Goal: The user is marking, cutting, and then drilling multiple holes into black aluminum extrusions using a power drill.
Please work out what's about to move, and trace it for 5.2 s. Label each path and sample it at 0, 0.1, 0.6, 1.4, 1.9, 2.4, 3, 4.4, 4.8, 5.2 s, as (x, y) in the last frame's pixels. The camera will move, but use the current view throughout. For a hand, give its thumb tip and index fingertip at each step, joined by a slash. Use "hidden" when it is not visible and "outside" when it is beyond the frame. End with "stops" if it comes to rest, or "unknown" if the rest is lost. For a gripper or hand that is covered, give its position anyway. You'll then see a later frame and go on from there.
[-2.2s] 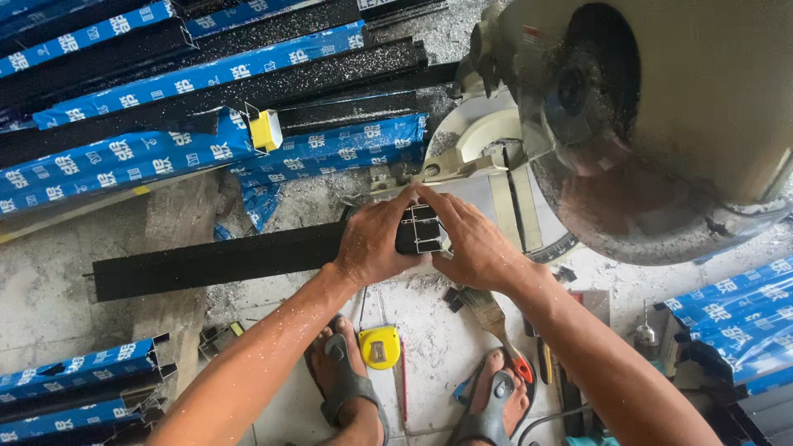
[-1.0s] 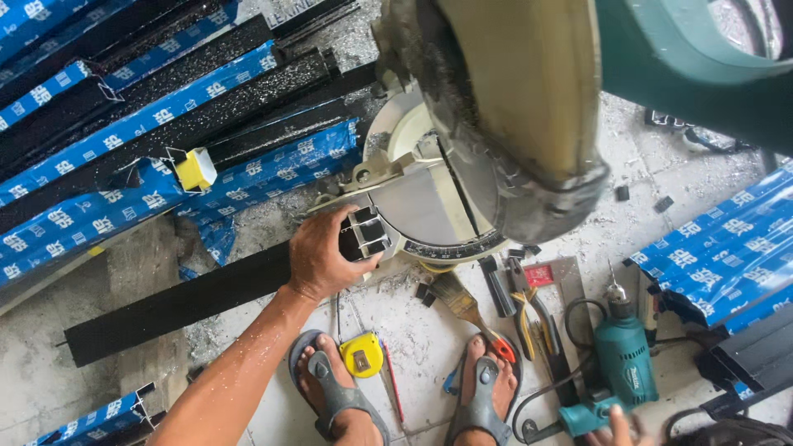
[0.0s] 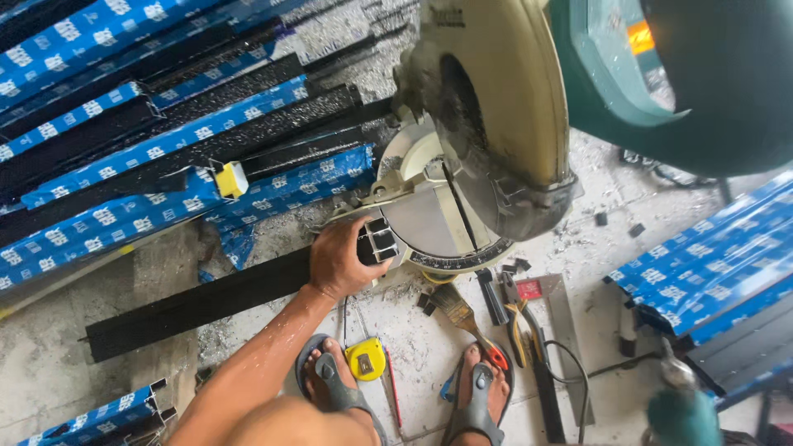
black aluminum extrusion: (235, 291) (229, 296) (215, 312) (222, 311) (222, 309) stops
short aluminum profile offcut: (377, 242) (374, 242) (374, 245) (374, 256) (372, 255) (366, 258) (363, 258) (361, 258) (366, 258) (374, 250)
teal power drill: (579, 391) (572, 397) outside (8, 296) (17, 281) (29, 280) (36, 292) (92, 286) (50, 290) (167, 297)
left hand: (390, 263)/(371, 221) (390, 264)/(369, 222) (385, 272)/(364, 231) stops

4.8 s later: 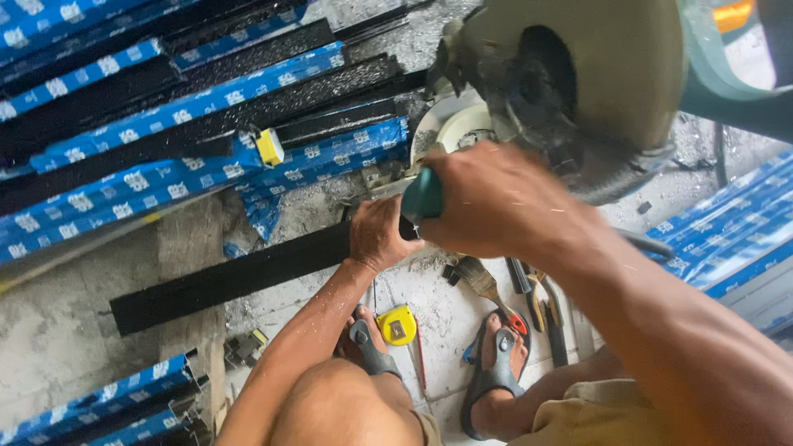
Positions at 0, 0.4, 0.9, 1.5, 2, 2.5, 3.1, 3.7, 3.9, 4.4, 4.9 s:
teal power drill: (425, 197) (446, 217) (440, 225) (437, 222) (426, 227) (428, 225) (431, 226) (430, 225) (429, 226) (428, 227) (446, 232)
right hand: (428, 237)/(435, 207) (452, 256)/(463, 221) (439, 266)/(447, 220) (440, 262)/(450, 218) (431, 263)/(442, 229) (433, 263)/(440, 228) (435, 261)/(444, 230) (433, 261)/(437, 226) (440, 262)/(444, 225) (437, 263)/(439, 234) (460, 263)/(469, 253)

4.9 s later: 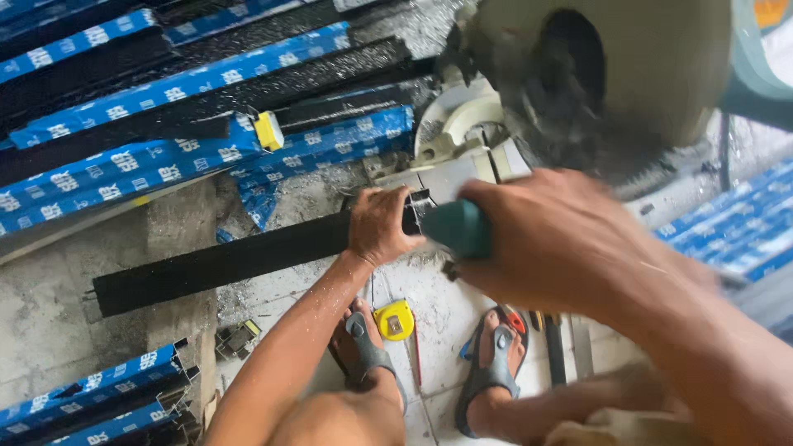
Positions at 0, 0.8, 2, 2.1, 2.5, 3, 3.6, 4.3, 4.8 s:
short aluminum profile offcut: (416, 213) hidden (418, 290) stops
teal power drill: (458, 228) (383, 203) (358, 222) (349, 227) (330, 230) (348, 224) (373, 204) (344, 220) (433, 304)
left hand: (424, 239)/(414, 196) (435, 307)/(422, 271) (380, 252)/(348, 215) stops
right hand: (473, 261)/(482, 250) (471, 265)/(463, 201) (478, 256)/(479, 197) (477, 261)/(475, 205) (458, 262)/(455, 222) (469, 259)/(463, 197) (454, 243)/(455, 173) (417, 243)/(423, 204) (519, 279)/(518, 211)

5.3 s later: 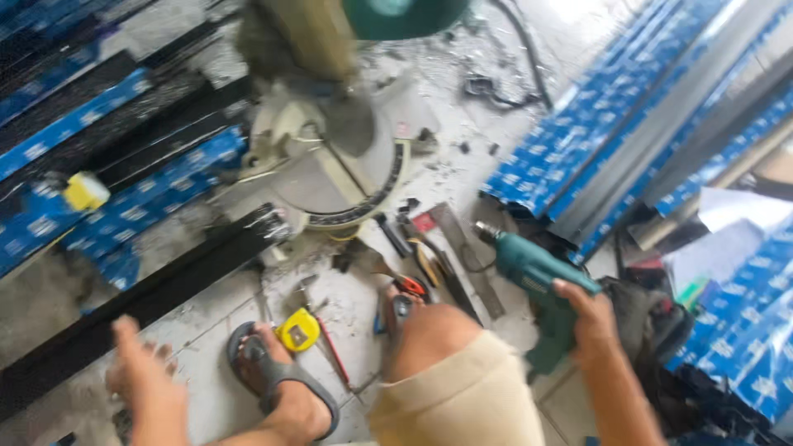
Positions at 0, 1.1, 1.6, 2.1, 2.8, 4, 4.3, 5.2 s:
black aluminum extrusion: (139, 310) (128, 314) (69, 354) outside (160, 291) (140, 291) stops
teal power drill: (543, 282) (499, 265) (485, 249) stops
yellow tape measure: (297, 331) (297, 331) (297, 331) (297, 331) (297, 331) (304, 331) (292, 313) (202, 315)
red pencil: (335, 356) (335, 356) (335, 356) (335, 356) (335, 356) (324, 270) (326, 252) (334, 178)
left hand: (124, 326)/(136, 353) (84, 315)/(122, 343) (108, 359)/(89, 333) (36, 311)/outside (187, 294)/(180, 254) (308, 356)/(310, 322) (301, 343)/(294, 302) (206, 274)/(191, 266)
right hand: (557, 290)/(555, 286) (513, 278)/(520, 275) unknown

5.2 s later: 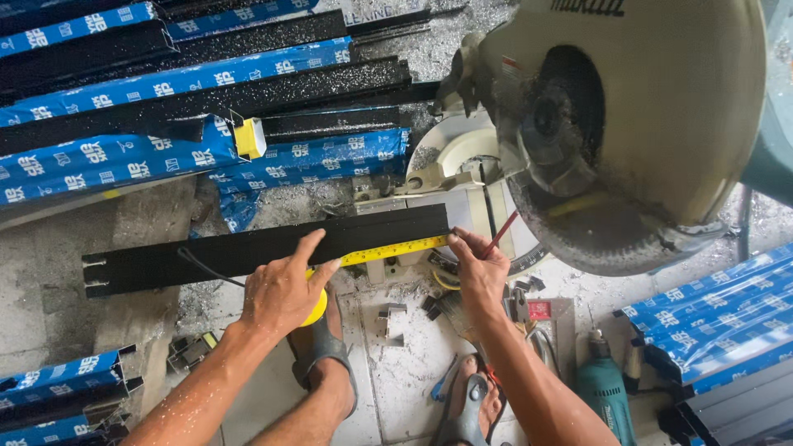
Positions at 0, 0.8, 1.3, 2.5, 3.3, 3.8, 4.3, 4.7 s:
black aluminum extrusion: (270, 249) (270, 249) (270, 249) (270, 249) (270, 249) (270, 249) (271, 243) (334, 238)
yellow tape measure: (310, 305) (308, 302) (308, 302) (308, 303) (335, 339) (350, 324) stops
red pencil: (501, 233) (517, 268) (486, 253) (479, 251) (453, 410) (404, 387) stops
Makita miter saw: (595, 130) (595, 130) (595, 130) (595, 130) (595, 130) (595, 130) (595, 130) (602, 145)
left hand: (334, 267)/(320, 245) (326, 256)/(324, 248) (323, 257)/(325, 249) (325, 257)/(324, 248) (378, 314)/(372, 279) (378, 296)/(365, 288) (325, 267)/(331, 225) (388, 258)/(391, 211)
right hand: (449, 240)/(457, 234) (460, 249)/(434, 254) (429, 250)/(425, 244) (428, 251)/(423, 243) (432, 373)/(420, 357) (484, 287)/(524, 314) outside outside

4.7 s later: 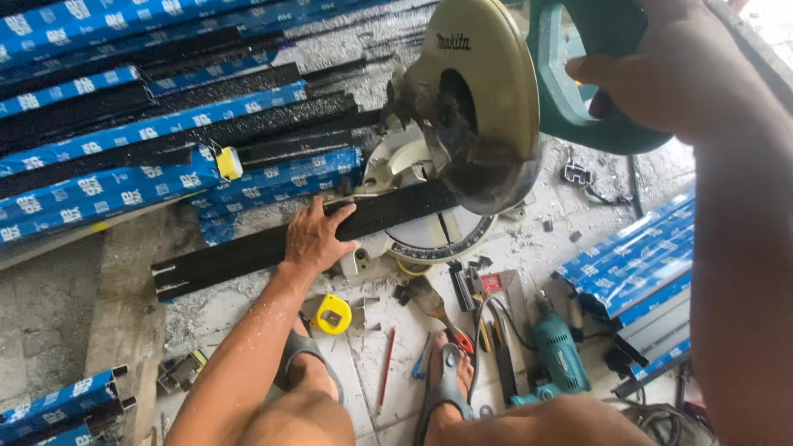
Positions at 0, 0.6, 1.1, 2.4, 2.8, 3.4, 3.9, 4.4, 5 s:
Makita miter saw: (481, 118) (479, 151) (476, 159) stops
right hand: (581, 76)/(620, 19) (561, 188)/(607, 102) (555, 202)/(600, 131) (551, 209)/(598, 142) (551, 210)/(597, 144) (553, 212)/(596, 145) (552, 212)/(597, 144) (552, 212)/(597, 148) (549, 216)/(596, 154)

